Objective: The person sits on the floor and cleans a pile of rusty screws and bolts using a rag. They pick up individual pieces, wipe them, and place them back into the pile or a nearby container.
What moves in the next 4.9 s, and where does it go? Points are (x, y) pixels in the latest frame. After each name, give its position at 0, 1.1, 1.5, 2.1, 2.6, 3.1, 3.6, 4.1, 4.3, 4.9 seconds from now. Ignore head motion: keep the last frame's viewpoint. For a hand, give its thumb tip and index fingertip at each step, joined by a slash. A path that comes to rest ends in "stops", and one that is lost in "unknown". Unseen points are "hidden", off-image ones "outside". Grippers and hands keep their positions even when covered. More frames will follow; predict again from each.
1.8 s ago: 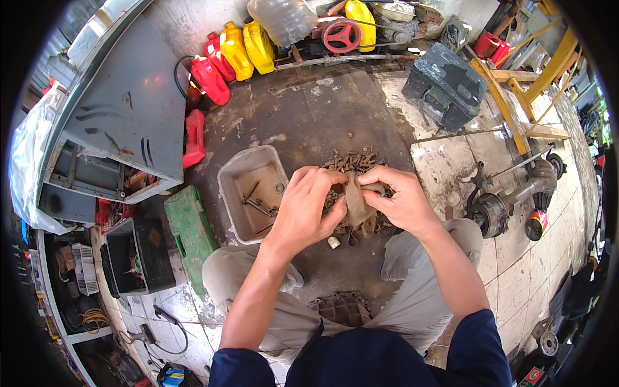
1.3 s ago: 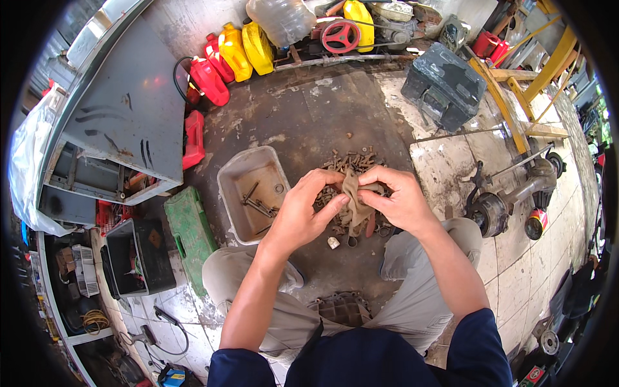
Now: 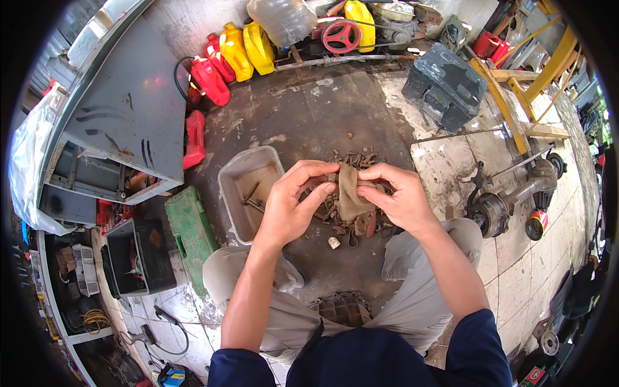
dirty brown rag: (351, 195) (345, 194) (349, 193) (357, 187) (364, 186) (361, 206) (382, 178) (377, 166) (371, 161) (371, 161)
small rusty metal socket: (333, 178) hidden hidden (348, 184) (347, 187) (341, 192) (337, 182) (331, 167) (330, 164) (336, 170)
left hand: (330, 188)/(334, 169) (339, 193)/(333, 159) (341, 188)/(333, 157) (341, 191)/(326, 149) (344, 199)/(326, 146) (349, 200)/(337, 177) (342, 188)/(340, 159) (332, 176)/(333, 159) (332, 171)/(331, 155) (337, 179)/(336, 161)
right hand: (361, 190)/(358, 176) (355, 200)/(348, 182) (355, 195)/(354, 181) (368, 184)/(370, 175) (373, 182)/(373, 169) (361, 190)/(358, 188) (417, 137)/(412, 136) (391, 130)/(393, 124) (394, 170)/(399, 163) (365, 227)/(376, 223)

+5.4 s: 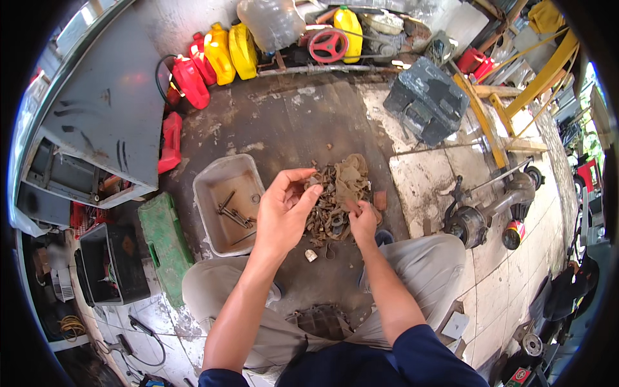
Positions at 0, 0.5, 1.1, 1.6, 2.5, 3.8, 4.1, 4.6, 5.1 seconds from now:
small rusty metal socket: (313, 182) (322, 191) (309, 196) (309, 192) (299, 187) (237, 206) stops
reddish-brown sandpaper piece: (352, 206) (301, 206) (330, 193) (333, 193) (342, 190) (366, 212) (368, 204) (372, 189) (377, 168)
left hand: (318, 189)/(313, 174) (320, 199)/(309, 187) (315, 200)/(305, 190) (320, 199)/(309, 192) (307, 194)/(293, 182) (319, 240)/(315, 220) (322, 238)/(317, 218) (319, 239)/(314, 219) (333, 223)/(325, 193)
right hand: (353, 210)/(360, 204) (334, 200)/(336, 172) (331, 204)/(326, 184) (333, 203)/(328, 184) (339, 196)/(335, 179) (370, 223)/(374, 218) (375, 222)/(378, 215) (374, 221)/(381, 217) (377, 167)/(381, 166)

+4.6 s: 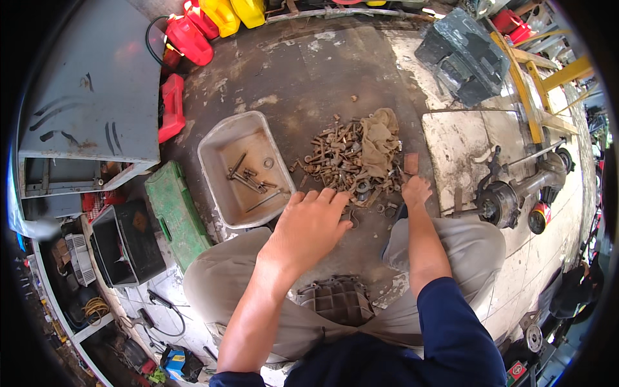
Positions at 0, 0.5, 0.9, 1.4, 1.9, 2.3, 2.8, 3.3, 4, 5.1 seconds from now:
dirty brown rag: (379, 141) (379, 141) (379, 141) (379, 141) (379, 141) (379, 141) (379, 141) (400, 119) (383, 171) (428, 194)
reddish-brown sandpaper piece: (414, 153) (424, 130) (388, 204) (401, 180) hidden hidden hidden (360, 214) stops
bent screwdriver with amber handle: hidden (402, 120) (339, 131) (319, 142) (385, 145) (408, 139) (385, 157) (360, 133) (386, 139) (377, 176)
left hand: (348, 223)/(343, 196) (368, 208)/(358, 166) (376, 187)/(373, 156) (360, 183)/(355, 164) (379, 209)/(357, 186) (396, 206)/(373, 184) (365, 191)/(344, 177) (348, 172)/(336, 145) (363, 191)/(351, 164) (356, 204)/(353, 180)
right hand: (407, 186)/(415, 181) (421, 130)/(424, 129) (391, 181)/(383, 166) (404, 175)/(395, 165) (360, 215)/(358, 212) (379, 179)/(384, 172) (387, 157)/(391, 156) (437, 93)/(425, 96) (388, 160)/(387, 142) (426, 149)/(413, 147)

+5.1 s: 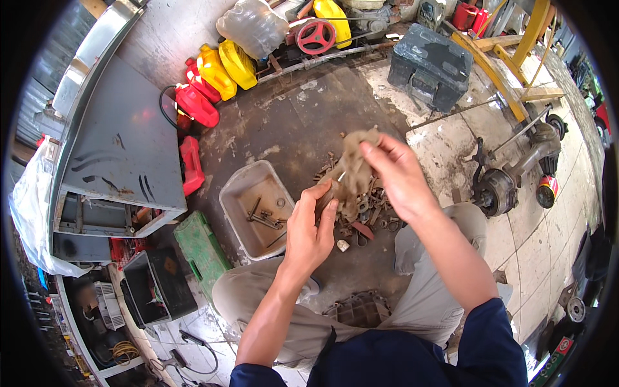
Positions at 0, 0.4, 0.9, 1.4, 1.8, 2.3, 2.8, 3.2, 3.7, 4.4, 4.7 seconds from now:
dirty brown rag: (354, 169) (352, 165) (365, 163) (347, 171) (361, 160) (392, 143) (361, 155) (361, 153) (373, 159) (370, 156) (367, 161)
bent screwdriver with amber handle: (340, 177) (340, 177) (345, 173) (329, 186) (339, 175) (336, 167) (335, 166) (343, 170) (354, 171) (351, 170) (339, 171)
left hand: (330, 200)/(324, 183) (330, 201)/(329, 189) (330, 201)/(325, 183) (325, 199)/(320, 180) (327, 201)/(322, 181) (323, 200)/(317, 179) (324, 197)/(317, 175) (331, 200)/(326, 180) (343, 204)/(337, 183) (335, 198)/(333, 177) (325, 198)/(324, 179)
right hand: (363, 148)/(356, 150) (361, 148)/(354, 152) (375, 133)/(369, 140) (349, 158)/(344, 157) (365, 141)/(363, 148) (424, 101)/(415, 104) (370, 142)/(366, 132) (369, 142)/(362, 132) (383, 131)/(372, 132) (383, 128)/(376, 127) (378, 134)/(369, 132)

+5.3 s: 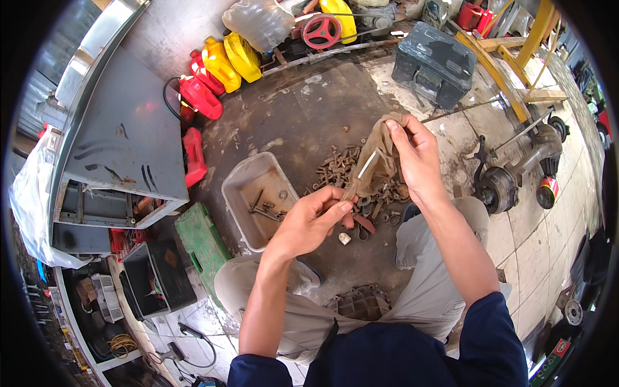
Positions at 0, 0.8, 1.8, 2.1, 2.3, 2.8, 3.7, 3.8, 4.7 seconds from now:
dirty brown rag: (380, 152) (382, 143) (336, 173) (337, 200) (339, 209) (329, 208) (336, 209) (335, 209) (333, 216)
bent screwdriver with amber handle: (363, 172) (342, 158) (332, 151) (309, 177) (307, 179) (282, 179) (295, 186) (297, 186) (302, 186)
left hand: (347, 201)/(353, 199) (330, 194)/(340, 186) (323, 184)/(324, 176) (303, 177)/(309, 163) (300, 177)/(305, 168) (269, 173)/(269, 179) (294, 179)/(286, 180) (299, 184)/(292, 181) (319, 186)/(306, 190)
right hand: (388, 123)/(382, 126) (405, 113)/(399, 109) (340, 175)/(337, 161) (333, 189)/(337, 186) (331, 195)/(330, 187) (331, 201)/(326, 191) (332, 199)/(327, 186) (334, 197)/(328, 182) (326, 201)/(319, 195)

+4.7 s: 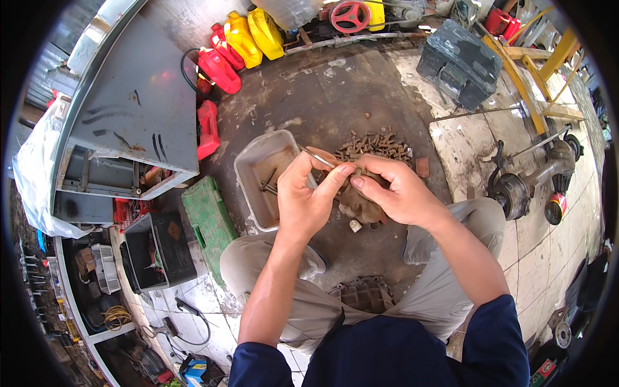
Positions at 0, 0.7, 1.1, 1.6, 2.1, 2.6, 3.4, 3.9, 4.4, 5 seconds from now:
dirty brown rag: (359, 200) (357, 198) (365, 197) (360, 195) (365, 192) (369, 190) (390, 145) (407, 145) (426, 130) (452, 105)
bent screwdriver with amber handle: (331, 165) (335, 170) (312, 157) (311, 163) (327, 167) (312, 159) (364, 160) (322, 151) (294, 198) (294, 198)
left hand: (349, 167)/(335, 170) (327, 161)/(320, 166) (288, 146)/(294, 150) (299, 160)/(297, 155) (326, 166)/(328, 159) (293, 156)/(300, 148) (354, 179)/(363, 167) (299, 144)/(309, 143) (246, 152)/(227, 142) (360, 208)/(352, 196)
right hand: (355, 183)/(346, 177) (358, 191)/(351, 187) (359, 183)/(353, 173) (362, 179)/(351, 177) (356, 187)/(349, 181) (367, 175)/(359, 163) (410, 124)/(402, 116) (442, 108)/(432, 102) (464, 98)/(455, 91) (479, 83)/(470, 74)

